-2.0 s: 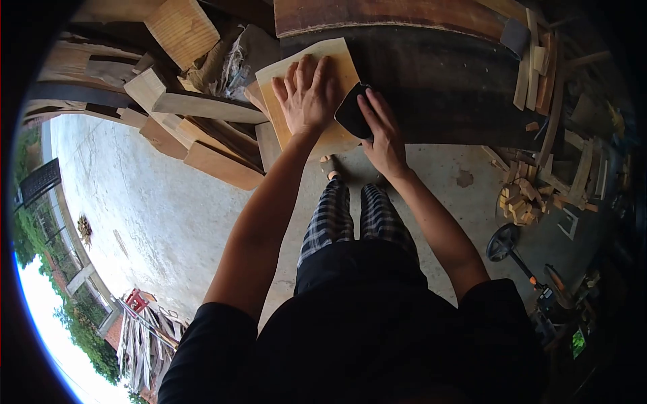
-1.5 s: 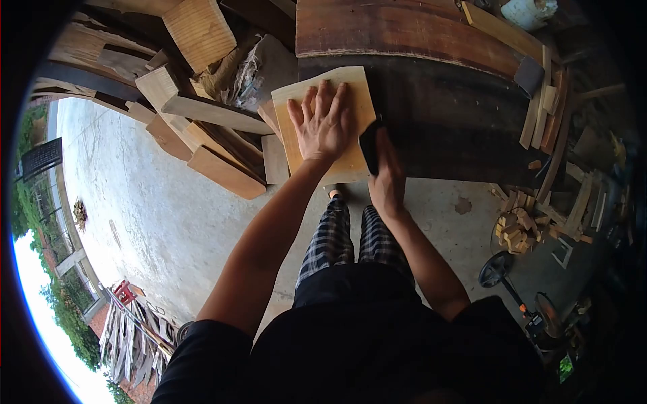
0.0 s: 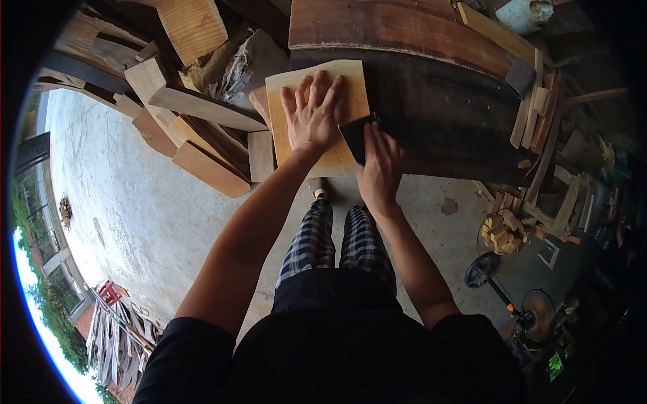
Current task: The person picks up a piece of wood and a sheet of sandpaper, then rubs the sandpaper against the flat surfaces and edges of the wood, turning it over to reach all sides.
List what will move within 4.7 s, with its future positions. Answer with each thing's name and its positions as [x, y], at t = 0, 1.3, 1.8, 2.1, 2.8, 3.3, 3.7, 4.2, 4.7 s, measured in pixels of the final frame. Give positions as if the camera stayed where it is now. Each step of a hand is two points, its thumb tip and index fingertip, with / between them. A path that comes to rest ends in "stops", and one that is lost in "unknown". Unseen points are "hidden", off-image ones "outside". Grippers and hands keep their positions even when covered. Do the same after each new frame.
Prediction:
dark gray folded sandpaper: [361, 137] [361, 132] [363, 125] [362, 125] [359, 109] [355, 114] [343, 83] [340, 71] [373, 80]
left hand: [339, 101]/[339, 75] [340, 105]/[339, 77] [339, 102]/[339, 75] [338, 103]/[339, 75] [339, 103]/[338, 75] [343, 106]/[336, 78] [341, 102]/[334, 80] [341, 100]/[329, 76] [348, 109]/[349, 83]
right hand: [368, 148]/[371, 120] [371, 145]/[372, 117] [368, 141]/[373, 112] [369, 147]/[372, 117] [365, 136]/[370, 104] [363, 124]/[365, 96] [356, 99]/[353, 72] [352, 88]/[348, 63] [381, 88]/[378, 67]

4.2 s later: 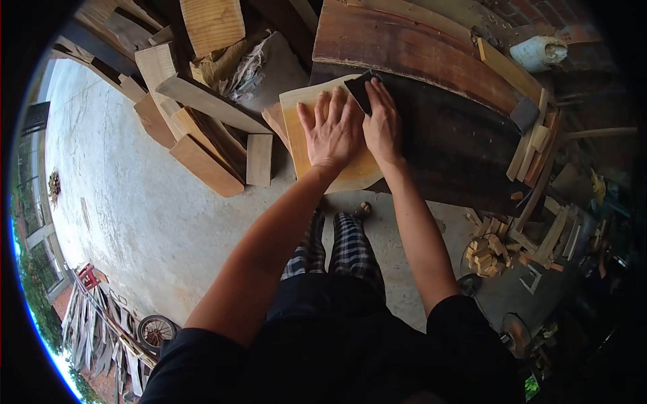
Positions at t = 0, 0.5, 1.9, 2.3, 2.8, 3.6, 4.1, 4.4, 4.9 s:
yellow square wooden board: [334, 133] [338, 138] [344, 135] [345, 134] [346, 136] [350, 133] [350, 137] stops
dark gray folded sandpaper: [362, 92] [391, 106] [384, 105] [384, 115] [386, 93] [384, 98] [392, 105] [418, 75] [408, 90]
left hand: [358, 121]/[350, 95] [364, 131]/[369, 106] [370, 126]/[370, 103] [372, 126]/[371, 100] [372, 128]/[373, 104] [371, 126]/[368, 100] [372, 130]/[375, 105] [375, 129]/[379, 100] [375, 129]/[379, 101]
right hand: [370, 111]/[371, 86] [397, 114]/[397, 93] [386, 117]/[394, 94] [389, 125]/[395, 103] [389, 113]/[394, 88] [391, 114]/[392, 91] [399, 117]/[398, 94] [418, 83]/[414, 89] [402, 106]/[402, 96]

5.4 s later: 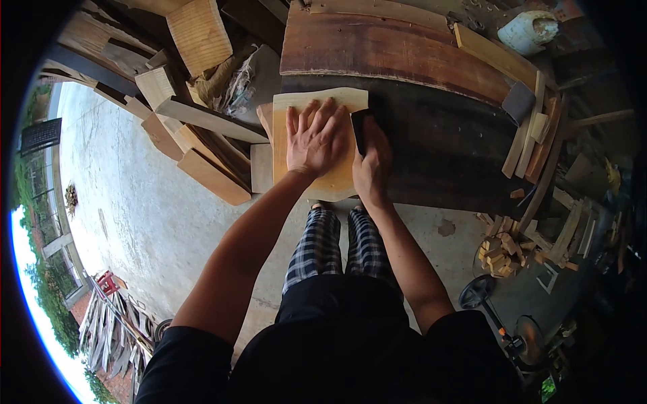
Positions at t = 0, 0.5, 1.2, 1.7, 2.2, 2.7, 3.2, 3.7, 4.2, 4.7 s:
dark gray folded sandpaper: [361, 130] [350, 102] [355, 111] [352, 105] [340, 83] [360, 139] [369, 179] [363, 165] [353, 142] [375, 183]
right hand: [360, 131]/[370, 112] [347, 119]/[358, 93] [352, 123]/[363, 97] [359, 119]/[359, 91] [355, 88]/[348, 76] [368, 158]/[369, 129] [374, 193]/[377, 160] [369, 180]/[370, 152] [366, 165]/[362, 134] [371, 190]/[381, 163]

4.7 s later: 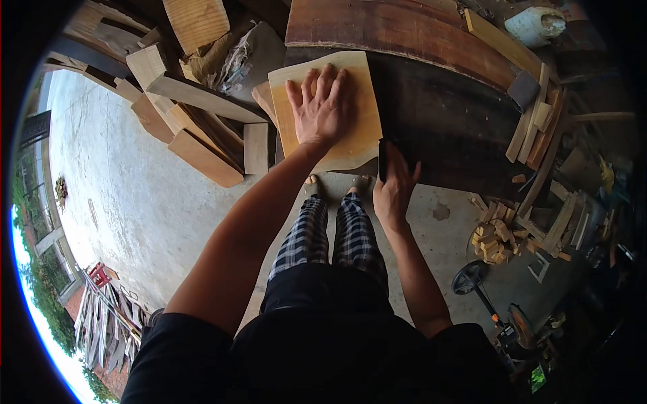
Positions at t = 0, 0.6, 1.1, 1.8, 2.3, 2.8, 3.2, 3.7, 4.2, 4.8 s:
dark gray folded sandpaper: [383, 160] [372, 122] [368, 156] [368, 122] [372, 155] [366, 113] [378, 192] [395, 149] [375, 89] [389, 142]
right hand: [379, 167]/[391, 138] [371, 141]/[386, 115] [371, 167]/[381, 136] [370, 143]/[382, 111] [372, 164]/[385, 136] [365, 130]/[380, 100] [374, 202]/[384, 173] [386, 153]/[403, 135] [371, 102]/[383, 85] [380, 149]/[396, 125]

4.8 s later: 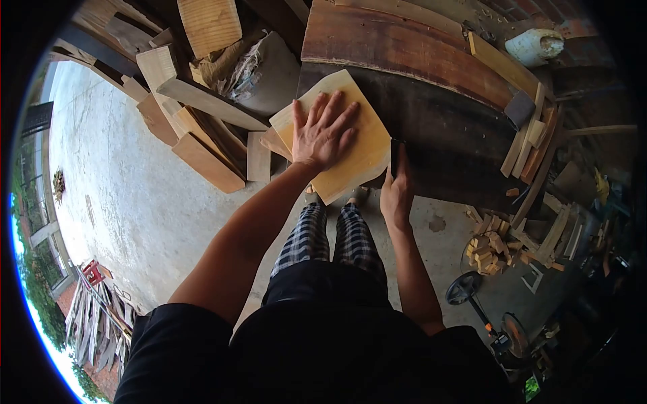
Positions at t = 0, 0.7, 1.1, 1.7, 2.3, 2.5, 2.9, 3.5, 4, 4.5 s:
yellow square wooden board: [332, 136] [329, 136] [334, 139] [334, 133] [416, 143] [425, 137] [377, 133] [380, 98] [370, 112] [375, 102]
dark gray folded sandpaper: [394, 158] [372, 133] [419, 214] [445, 231] [506, 173] [495, 98] [423, 86] [360, 107] [451, 81] [377, 113]
left hand: [352, 131]/[355, 103] [352, 130]/[353, 103] [353, 133]/[355, 106] [335, 120]/[312, 79] [388, 149]/[390, 127] [398, 151]/[400, 135] [371, 148]/[367, 136] [339, 130]/[339, 112] [344, 136]/[343, 122] [338, 132]/[340, 122]
right hand: [385, 163]/[401, 142] [376, 149]/[380, 116] [413, 218]/[421, 200] [441, 234]/[440, 225] [489, 173]/[514, 147] [486, 109]/[494, 77] [408, 108]/[405, 74] [364, 130]/[364, 93] [420, 87]/[423, 62] [363, 126]/[364, 94]

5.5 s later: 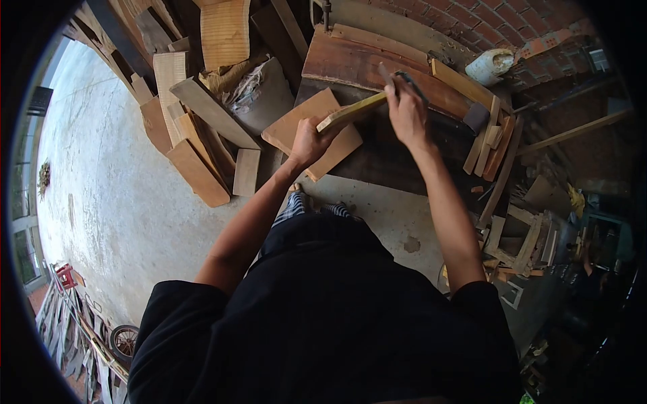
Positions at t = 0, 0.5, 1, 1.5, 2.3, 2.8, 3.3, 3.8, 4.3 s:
yellow square wooden board: [356, 111] [372, 122] [368, 126] [354, 129] [316, 130] [319, 135] stops
dark gray folded sandpaper: [399, 83] [370, 125] [418, 101] [415, 119] [409, 141] [361, 143] [365, 138] [363, 150] [373, 135]
left hand: [339, 126]/[340, 118] [344, 138]/[347, 132] [348, 140]/[354, 125] [354, 161]/[376, 147] [307, 142]/[314, 139] [308, 143]/[322, 142] [322, 145]/[330, 141] [319, 144]/[327, 143] [320, 149]/[327, 147]
right hand: [378, 90]/[379, 78] [356, 138]/[355, 118] [406, 111]/[410, 105] [403, 118]/[391, 117] [401, 138]/[395, 140] [347, 159]/[349, 138] [356, 148]/[355, 139] [365, 147]/[366, 132] [366, 140]/[368, 128]

